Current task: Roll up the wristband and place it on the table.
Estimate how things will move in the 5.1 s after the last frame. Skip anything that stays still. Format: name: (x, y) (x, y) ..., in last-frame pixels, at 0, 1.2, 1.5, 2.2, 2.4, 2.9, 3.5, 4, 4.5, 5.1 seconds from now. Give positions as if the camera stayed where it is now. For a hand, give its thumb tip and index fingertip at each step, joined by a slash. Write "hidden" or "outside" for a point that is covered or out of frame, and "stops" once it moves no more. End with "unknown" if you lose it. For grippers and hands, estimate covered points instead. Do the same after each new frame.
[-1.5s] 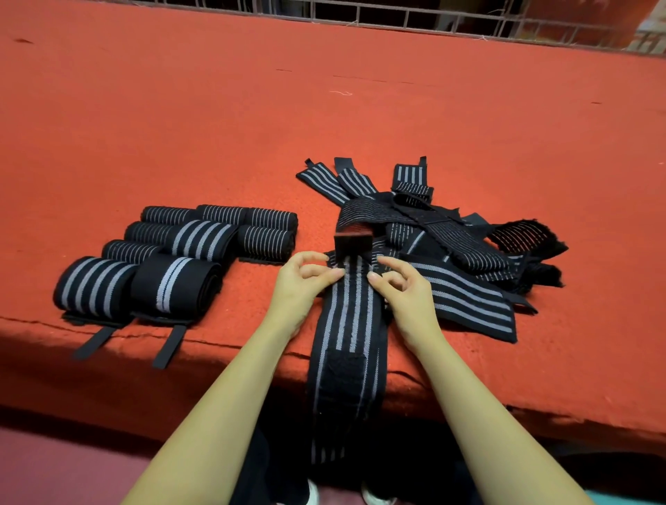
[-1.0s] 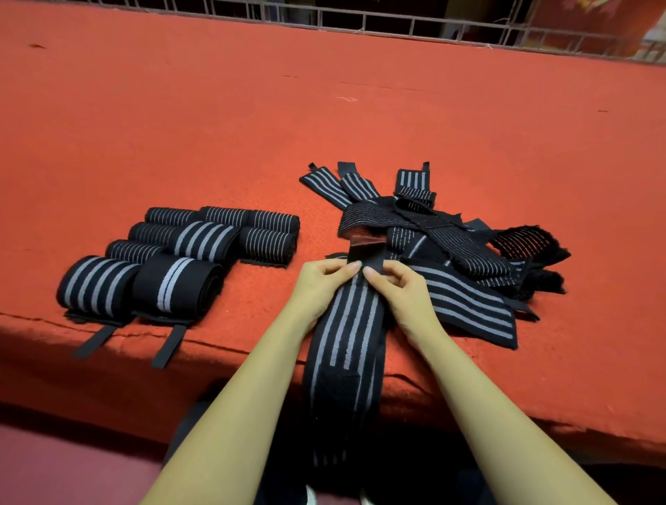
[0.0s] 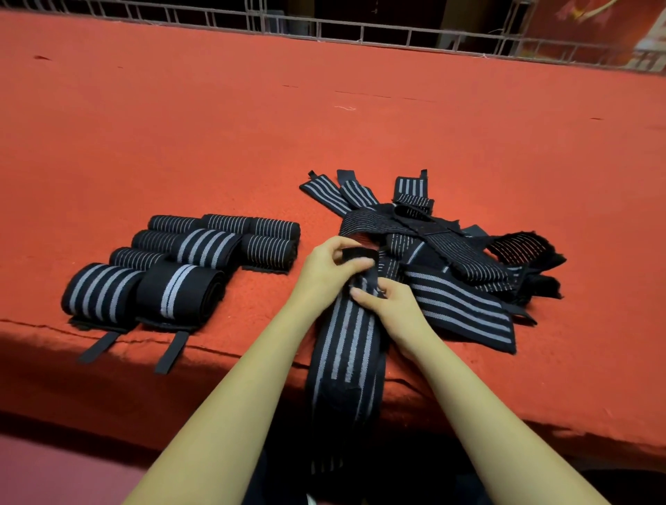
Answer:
left hand: (364, 259)/(363, 250) (358, 286)/(365, 272) (358, 288)/(362, 267) (348, 285)/(360, 272) (354, 293)/(353, 279) (358, 289)/(357, 274) (359, 292)/(357, 273) (357, 302)/(359, 279) (356, 276)/(355, 284) (353, 288)/(352, 274)
right hand: (352, 291)/(351, 292) (361, 289)/(357, 282) (366, 288)/(362, 284) (359, 295)/(366, 280) (360, 293)/(366, 280) (364, 287)/(364, 279) (359, 299)/(363, 279) (368, 283)/(361, 287) (359, 294)/(369, 281) (368, 287)/(369, 273)

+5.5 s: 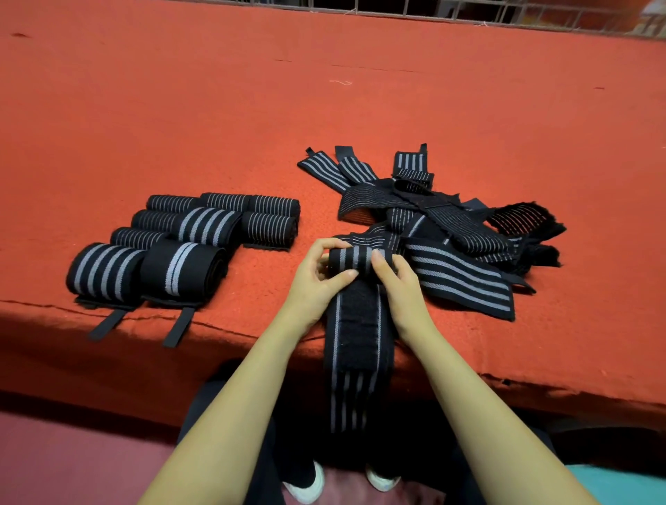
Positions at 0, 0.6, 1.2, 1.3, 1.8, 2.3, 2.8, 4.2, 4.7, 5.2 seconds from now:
left hand: (357, 275)/(350, 249) (367, 259)/(360, 254) (361, 272)/(345, 248) (359, 271)/(344, 247) (349, 256)/(344, 250) (361, 260)/(357, 244) (360, 262)/(358, 248) (357, 271)/(345, 243) (354, 255)/(356, 243) (361, 254)/(363, 252)
right hand: (371, 255)/(364, 259) (370, 283)/(369, 258) (359, 272)/(371, 245) (361, 272)/(373, 245) (359, 266)/(370, 233) (371, 260)/(371, 252) (373, 253)/(368, 254) (366, 266)/(365, 256) (395, 243)/(363, 249) (382, 265)/(371, 257)

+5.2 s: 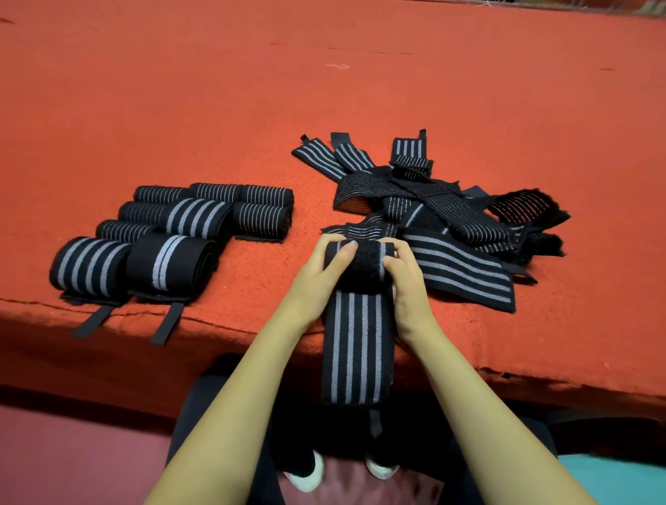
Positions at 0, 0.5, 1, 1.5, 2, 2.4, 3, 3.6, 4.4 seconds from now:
black wristband with wide grey stripes: (359, 289) (360, 289) (356, 277) (362, 273) (362, 269) (358, 267) (335, 266) (273, 271) (256, 249)
left hand: (356, 246)/(358, 243) (360, 250)/(360, 240) (355, 247)/(349, 231) (356, 244)/(352, 230) (353, 251)/(353, 233) (351, 254)/(347, 232) (330, 254)/(327, 231) (257, 295)/(267, 240) (235, 261)/(239, 214)
right hand: (378, 257)/(367, 248) (372, 260)/(372, 236) (366, 258)/(374, 235) (367, 256)/(376, 239) (365, 257)/(372, 239) (358, 261)/(374, 233) (322, 292)/(343, 245) (262, 300)/(282, 248) (254, 273)/(274, 232)

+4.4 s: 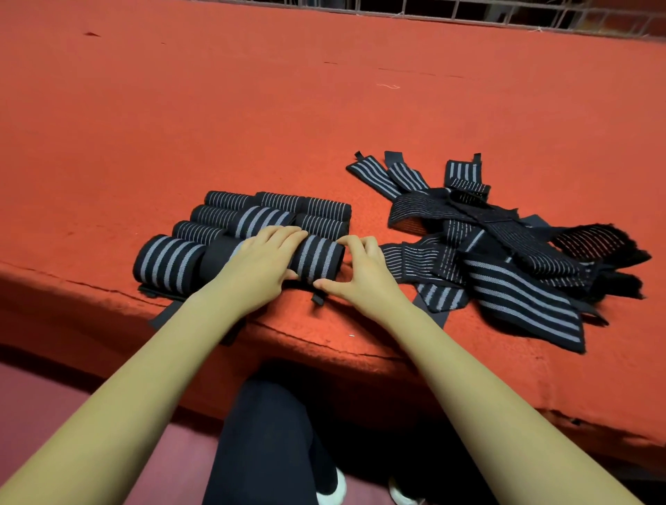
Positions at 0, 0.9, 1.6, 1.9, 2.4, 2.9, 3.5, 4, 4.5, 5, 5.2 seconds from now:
black wristband with wide grey stripes and velcro tab: (406, 177) (406, 177) (406, 177) (406, 177) (406, 177) (406, 177) (406, 177) (409, 173) (444, 165) (493, 189) (498, 205)
black wristband with thin pinstripes: (482, 220) (482, 220) (482, 220) (482, 220) (482, 220) (483, 216) (491, 188) (559, 218) stops
left hand: (296, 271)/(304, 225) (301, 262)/(302, 221) (461, 299)/(456, 268) (447, 264)/(446, 247) (448, 169)/(445, 167) (456, 195)/(453, 192) (415, 180)/(408, 184) (413, 184)/(410, 190) (440, 158)/(421, 157) (500, 162)/(472, 155) (483, 196)/(475, 176)
right hand: (315, 284)/(335, 246) (341, 276)/(356, 226) (480, 287)/(486, 257) (497, 250)/(494, 233) (494, 189)/(487, 180) (487, 181)/(481, 205) (457, 196)/(458, 213) (432, 172)/(435, 178) (460, 148)/(459, 139) (506, 181)/(504, 171) (517, 199)/(525, 186)

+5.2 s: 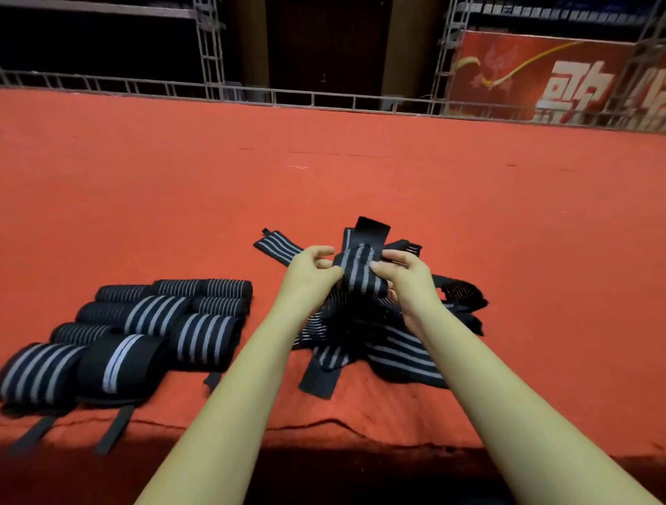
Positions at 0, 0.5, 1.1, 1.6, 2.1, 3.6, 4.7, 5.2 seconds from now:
black wristband with wide grey stripes and velcro tab: (361, 271) (382, 306) (415, 295) (401, 336) (408, 341) (407, 310) (409, 332) (407, 337)
black wristband with thin pinstripes: (380, 283) (380, 283) (380, 283) (403, 303) (405, 302) (356, 279) (331, 279) (331, 279)
left hand: (341, 267)/(336, 250) (379, 289)/(378, 269) (386, 308)/(382, 292) (385, 308)/(390, 301) (396, 280)/(392, 275) (364, 257)/(336, 235) (400, 306)/(396, 307) (403, 316)/(400, 304)
right hand: (370, 265)/(378, 254) (368, 267)/(365, 281) (446, 257)/(442, 268) (445, 305)/(427, 263) (439, 323)/(427, 297) (420, 312)/(431, 307) (424, 320)/(435, 323) (418, 304)/(435, 323)

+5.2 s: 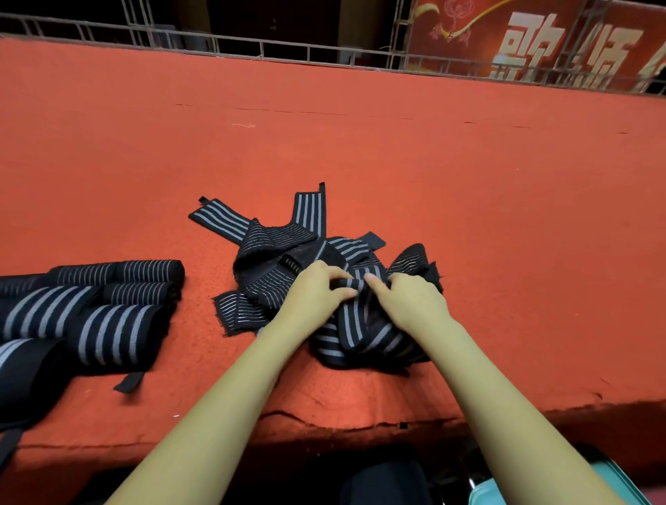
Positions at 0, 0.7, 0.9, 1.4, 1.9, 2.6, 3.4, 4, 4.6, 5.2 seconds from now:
black wristband with wide grey stripes and velcro tab: (359, 310) (371, 318) (366, 313) (327, 291) (333, 276) (346, 277) (317, 171) (292, 329) (231, 407) (239, 386)
left hand: (355, 288)/(351, 275) (367, 272)/(365, 260) (365, 262)/(364, 263) (289, 219)/(277, 206) (351, 262)/(351, 264) (321, 182)/(302, 171) (316, 230)/(319, 203) (197, 149)/(244, 186) (217, 330)/(200, 281) (225, 320)/(208, 274)
right hand: (370, 273)/(389, 292) (373, 280)/(370, 255) (367, 262)/(359, 244) (392, 214)/(384, 229) (350, 257)/(363, 239) (354, 226)/(343, 219) outside (287, 168)/(283, 125) (243, 316)/(251, 275) (255, 336)/(259, 301)

